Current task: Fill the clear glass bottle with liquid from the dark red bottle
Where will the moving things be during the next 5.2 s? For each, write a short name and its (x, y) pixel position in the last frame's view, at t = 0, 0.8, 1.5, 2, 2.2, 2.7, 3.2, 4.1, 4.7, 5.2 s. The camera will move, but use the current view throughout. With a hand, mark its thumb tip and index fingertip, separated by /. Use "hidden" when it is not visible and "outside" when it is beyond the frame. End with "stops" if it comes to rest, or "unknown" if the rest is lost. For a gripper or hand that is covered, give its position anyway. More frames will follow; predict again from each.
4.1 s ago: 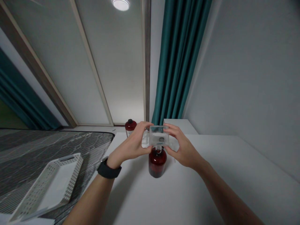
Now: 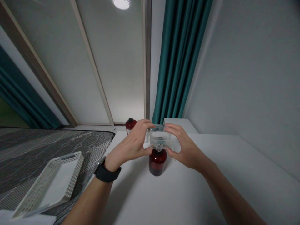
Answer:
clear square glass bottle: (160, 136) (160, 136) (160, 137) (160, 135) (160, 135) (158, 135) (154, 135) (134, 156) (132, 159) (129, 160)
dark red bottle: (157, 161) (157, 161) (157, 161) (157, 161) (157, 161) (157, 161) (157, 161) (156, 162) (154, 158) (147, 149)
left hand: (151, 145)/(156, 129) (152, 144)/(157, 129) (152, 145)/(157, 128) (152, 145)/(157, 124) (150, 145)/(158, 125) (150, 143)/(156, 127) (145, 142)/(151, 128) (125, 161)/(128, 148) (124, 167)/(128, 153) (122, 167)/(126, 153)
right hand: (168, 146)/(163, 130) (168, 146)/(162, 129) (167, 147)/(162, 128) (165, 145)/(163, 125) (165, 141)/(163, 125) (163, 135)/(164, 125) (164, 137)/(165, 123) (159, 158)/(160, 137) (156, 156)/(158, 137) (148, 147)/(150, 131)

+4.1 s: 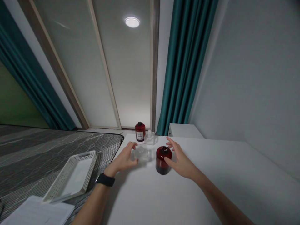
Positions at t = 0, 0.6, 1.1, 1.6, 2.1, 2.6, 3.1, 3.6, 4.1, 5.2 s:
clear square glass bottle: (143, 154) (141, 157) (138, 157) (142, 159) (141, 163) (139, 155) (139, 152) (141, 149) stops
dark red bottle: (164, 160) (161, 157) (155, 150) (154, 149) (154, 149) (154, 149) (154, 149) (154, 149) (155, 150) (163, 157)
small black bottle cap: hidden hidden hidden (167, 149) (167, 149) (167, 149) (167, 149) (168, 147) (170, 146) (167, 142)
left hand: (136, 159)/(138, 147) (135, 163)/(138, 151) (134, 163)/(137, 152) (136, 165)/(139, 153) (136, 170)/(139, 158) (134, 161)/(135, 150) (135, 156)/(134, 143) (147, 151)/(148, 140) (155, 151)/(155, 135) (165, 160)/(161, 146)
right hand: (166, 157)/(167, 138) (163, 155)/(164, 138) (155, 147)/(158, 133) (169, 153)/(169, 140) (173, 155)/(169, 148) (167, 150)/(166, 148) (167, 150)/(164, 145) (167, 148)/(166, 146) (168, 148)/(167, 147) (168, 141)/(170, 144)

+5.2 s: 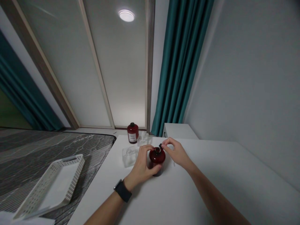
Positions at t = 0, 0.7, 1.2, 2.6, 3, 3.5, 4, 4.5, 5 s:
right hand: (162, 144)/(164, 147) (159, 150)/(157, 152) (159, 152)/(156, 154) (164, 150)/(156, 144) (163, 153)/(155, 141) (162, 153)/(155, 141) (161, 153)/(154, 140) (161, 153)/(156, 144) (161, 154)/(156, 140)

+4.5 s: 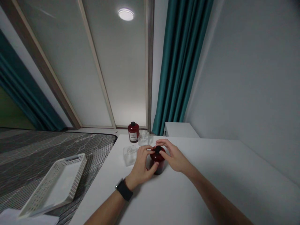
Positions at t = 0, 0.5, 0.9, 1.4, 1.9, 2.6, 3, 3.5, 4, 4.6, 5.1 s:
clear square glass bottle: (130, 156) (130, 156) (130, 156) (130, 156) (130, 156) (130, 156) (131, 156) (139, 161) (145, 163) (150, 168) (154, 170)
dark red bottle: (157, 161) (158, 160) (158, 161) (157, 162) (156, 161) (158, 156) (158, 156) (156, 146) (157, 143) stops
small black bottle cap: (158, 149) (159, 148) (159, 149) (158, 149) (158, 148) (160, 144) (160, 144) (158, 135) (158, 132) stops
left hand: (155, 161)/(155, 154) (155, 161)/(157, 147) (154, 161)/(159, 149) (150, 157)/(153, 145) (143, 162)/(148, 153) (132, 157)/(131, 146) (132, 160)/(129, 148) (138, 166)/(138, 152) (144, 172)/(144, 155) (147, 173)/(147, 156) (150, 174)/(150, 157)
right hand: (161, 152)/(156, 143) (161, 152)/(157, 139) (160, 153)/(156, 139) (160, 153)/(155, 138) (159, 151)/(156, 139) (160, 146)/(159, 137) (158, 146)/(159, 143) (157, 137)/(155, 136) (158, 134)/(155, 130) (174, 148)/(170, 145) (175, 153)/(170, 146)

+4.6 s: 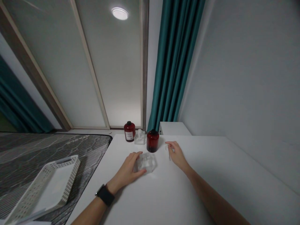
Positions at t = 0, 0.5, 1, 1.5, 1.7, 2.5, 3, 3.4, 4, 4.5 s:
clear square glass bottle: (147, 163) (152, 165) (159, 165) stops
white pump top with tube: (167, 149) (170, 149) (173, 153) (173, 152) (178, 152) (173, 150) (166, 155) (164, 158) (164, 158) (162, 159)
left hand: (143, 170)/(144, 154) (146, 171)/(146, 155) (152, 171)/(153, 155) (154, 176)/(154, 157) (154, 176)/(154, 157) (156, 180)/(157, 159) (157, 180)/(157, 160) (157, 180)/(157, 160) (157, 179)/(156, 159) (157, 178)/(156, 158)
right hand: (169, 146)/(165, 143) (169, 150)/(165, 144) (169, 154)/(166, 151) (167, 151)/(170, 153) (170, 147)/(172, 152) (163, 155)/(167, 152) (159, 163)/(162, 144) (159, 167)/(158, 147) (163, 162)/(163, 144) (163, 162)/(163, 144)

